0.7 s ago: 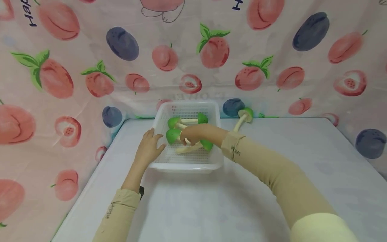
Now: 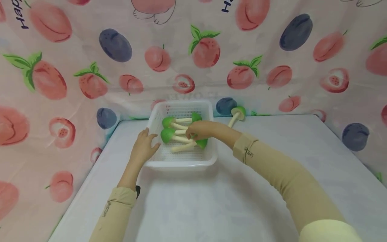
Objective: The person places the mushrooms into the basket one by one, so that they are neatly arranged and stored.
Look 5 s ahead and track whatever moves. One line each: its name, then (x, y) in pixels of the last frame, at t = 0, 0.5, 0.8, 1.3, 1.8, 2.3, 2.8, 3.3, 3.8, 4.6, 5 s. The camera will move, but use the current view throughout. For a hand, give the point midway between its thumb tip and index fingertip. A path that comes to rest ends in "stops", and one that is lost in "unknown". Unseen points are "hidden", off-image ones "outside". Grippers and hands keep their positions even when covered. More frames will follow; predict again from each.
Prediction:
right hand: (193, 141) (198, 132) (208, 124) (223, 122) (231, 120) (236, 119) (233, 125) (230, 127) (232, 126) (237, 128) (236, 128)

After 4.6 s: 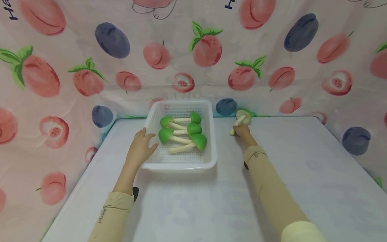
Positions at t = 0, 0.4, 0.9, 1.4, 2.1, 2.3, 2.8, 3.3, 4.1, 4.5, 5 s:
toy mushroom with green cap and cream stem: (241, 120) (239, 118) (236, 112) (230, 106) (214, 111) (207, 113) (195, 119) (180, 133) (168, 150) (166, 151) (166, 153)
right hand: (236, 127) (235, 128) (233, 123) (230, 119) (217, 126) (213, 128) (206, 134) (194, 145) (185, 156) stops

